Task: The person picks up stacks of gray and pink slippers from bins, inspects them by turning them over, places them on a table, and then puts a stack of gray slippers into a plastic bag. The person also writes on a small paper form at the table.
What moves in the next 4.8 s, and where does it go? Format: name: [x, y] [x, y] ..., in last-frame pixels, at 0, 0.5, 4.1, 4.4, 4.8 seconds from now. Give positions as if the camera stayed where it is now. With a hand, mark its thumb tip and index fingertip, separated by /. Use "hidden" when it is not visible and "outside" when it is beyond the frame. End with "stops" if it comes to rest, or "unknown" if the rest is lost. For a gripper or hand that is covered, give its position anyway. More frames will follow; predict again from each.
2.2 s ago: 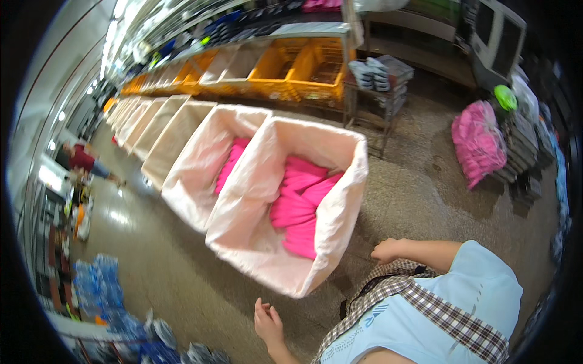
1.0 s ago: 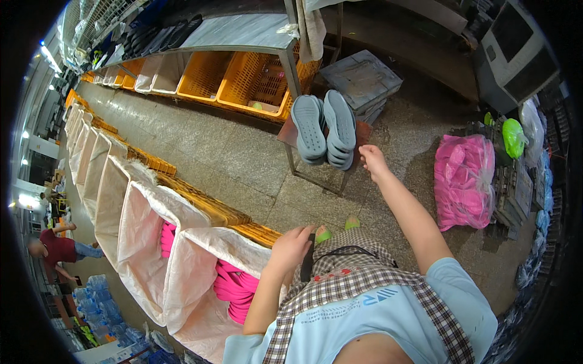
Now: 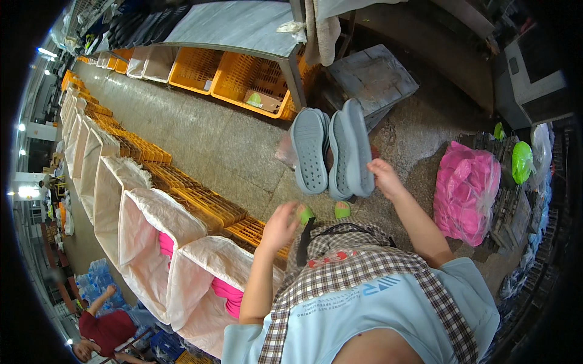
stack of gray slipper soles: [311, 150] [311, 150] hidden [259, 192] [262, 191]
stack of gray slipper soles: [350, 151] [348, 154] hidden [352, 143] [321, 146]
left hand: [299, 218]/[294, 203] [307, 144]/[304, 146] unknown
right hand: [369, 164]/[368, 168] [352, 152]/[350, 159] unknown

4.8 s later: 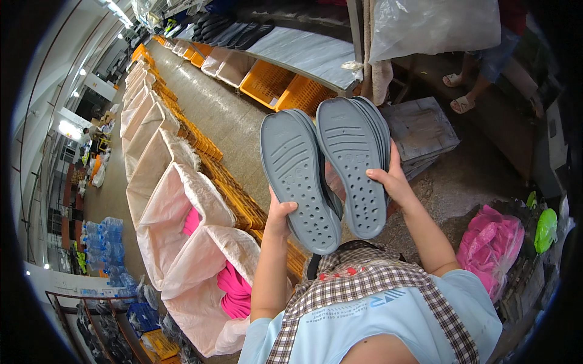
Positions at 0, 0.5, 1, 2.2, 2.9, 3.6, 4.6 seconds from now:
stack of gray slipper soles: [300, 179] [314, 143] [301, 150] [323, 128] [310, 148] [302, 161] [203, 191]
stack of gray slipper soles: [355, 164] [373, 131] [431, 133] [430, 127] [449, 141] [439, 142] [250, 153]
left hand: [293, 204]/[288, 173] [308, 170]/[286, 130] [270, 166]/[302, 133] [329, 177]/[286, 152] [283, 177]/[307, 136] [280, 184]/[302, 150] [200, 203]/[196, 195]
right hand: [370, 170]/[387, 137] [382, 145]/[419, 116] [437, 139]/[420, 123] [439, 143]/[463, 119] [448, 150]/[431, 133] [441, 152]/[420, 137] [249, 147]/[256, 137]

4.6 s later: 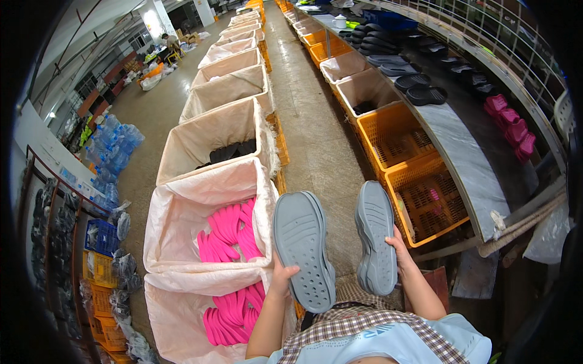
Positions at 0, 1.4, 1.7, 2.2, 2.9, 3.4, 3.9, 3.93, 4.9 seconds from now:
stack of gray slipper soles: [303, 249] [292, 58] [289, 43] [279, 32] [280, 21] [271, 18] [266, 18] [266, 18] [265, 7]
stack of gray slipper soles: [376, 238] [308, 56] [300, 36] [288, 26] [287, 22] [276, 14] [269, 9] [269, 8] [264, 6]
left hand: [297, 269]/[285, 241] [287, 59]/[291, 60] [286, 43]/[291, 45] [277, 32]/[280, 34] [278, 19]/[277, 22] [270, 17]/[267, 19] [264, 17]/[263, 19] [262, 16]/[262, 19] [271, 5]/[272, 6]
right hand: [387, 238]/[387, 220] [307, 61]/[321, 48] [303, 41]/[312, 28] [289, 29]/[295, 21] [286, 23]/[293, 20] [276, 16]/[281, 11] [272, 11]/[273, 6] [271, 11]/[272, 5] [267, 7]/[267, 3]

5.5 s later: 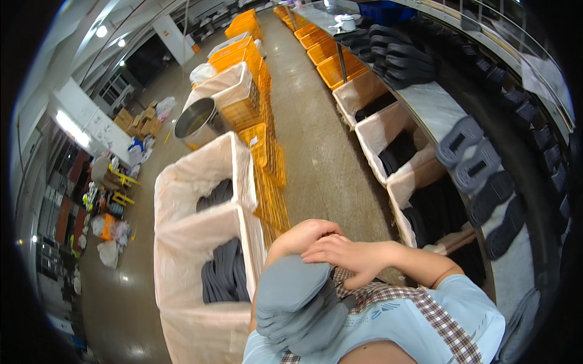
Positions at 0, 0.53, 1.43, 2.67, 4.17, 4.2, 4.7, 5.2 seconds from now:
stack of gray slipper soles: [303, 323] [270, 131] [257, 47] [256, 22] [257, 12] [257, 12] [262, 18] [268, 22]
stack of gray slipper soles: [292, 289] [271, 116] [258, 45] [256, 23] [258, 13] [258, 14] [263, 20] [268, 24]
left hand: [332, 246]/[338, 237] [299, 101]/[302, 100] [271, 38]/[273, 39] [263, 19]/[264, 19] [264, 12]/[265, 13] [265, 13]/[266, 14] [269, 20]/[270, 21] [274, 24]/[274, 24]
right hand: [340, 281]/[306, 257] [327, 95]/[324, 95] [274, 47]/[268, 54] [277, 30]/[276, 30] [283, 17]/[282, 18] [284, 18]/[282, 18] [294, 30]/[296, 31] [300, 34]/[302, 34]

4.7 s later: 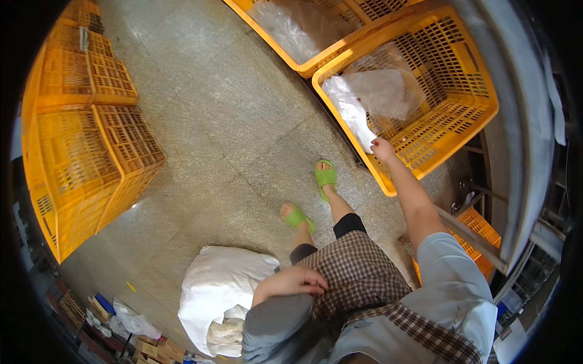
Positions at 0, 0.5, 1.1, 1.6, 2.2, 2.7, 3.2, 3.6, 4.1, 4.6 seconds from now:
stack of gray slipper soles: [287, 346] [301, 291] [302, 289] [284, 328] outside outside outside outside outside outside
stack of gray slipper soles: [276, 322] [292, 277] [294, 274] [275, 304] outside outside outside outside outside outside
clear plastic bag: [364, 102] [364, 102] [372, 103] [377, 88] [390, 148] [342, 334] outside outside outside outside
left hand: [320, 294]/[326, 289] [331, 256]/[336, 257] [333, 252]/[340, 252] [319, 274]/[327, 268] [308, 345]/[325, 301] [326, 359]/[345, 338] outside outside outside outside
right hand: [372, 148]/[373, 142] [370, 134]/[375, 125] [371, 101]/[373, 97] [413, 81]/[407, 79] [404, 164]/[398, 150] [348, 359]/[329, 339] outside/[428, 355] outside outside outside

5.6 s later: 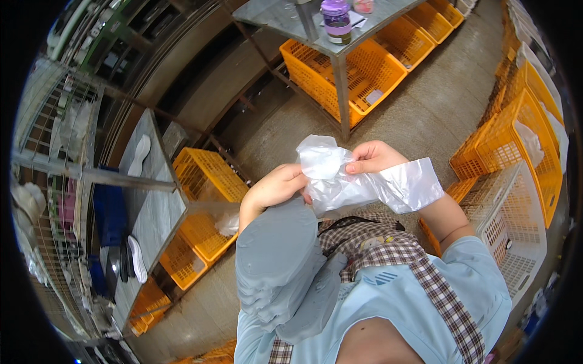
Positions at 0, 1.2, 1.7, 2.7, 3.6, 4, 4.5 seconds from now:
stack of gray slipper soles: [291, 295] [247, 261] [274, 244] [269, 235] [299, 220] [296, 225] [295, 230]
stack of gray slipper soles: [276, 248] [247, 215] [290, 199] [288, 223] [326, 203] [331, 226] [326, 231]
clear plastic bag: [351, 180] [426, 114] [312, 131] [268, 146] [297, 179] [312, 195] [313, 202]
left hand: [311, 176]/[317, 182] [292, 161]/[293, 162] [330, 173]/[333, 174] [319, 186]/[322, 189] [316, 184]/[319, 188] [307, 192]/[310, 195] [301, 207]/[302, 208]
right hand: [347, 167]/[349, 169] [484, 80]/[467, 82] [301, 120]/[299, 130] [260, 160]/[266, 167] [316, 162]/[322, 149] [341, 193]/[347, 184] [352, 209]/[349, 209]

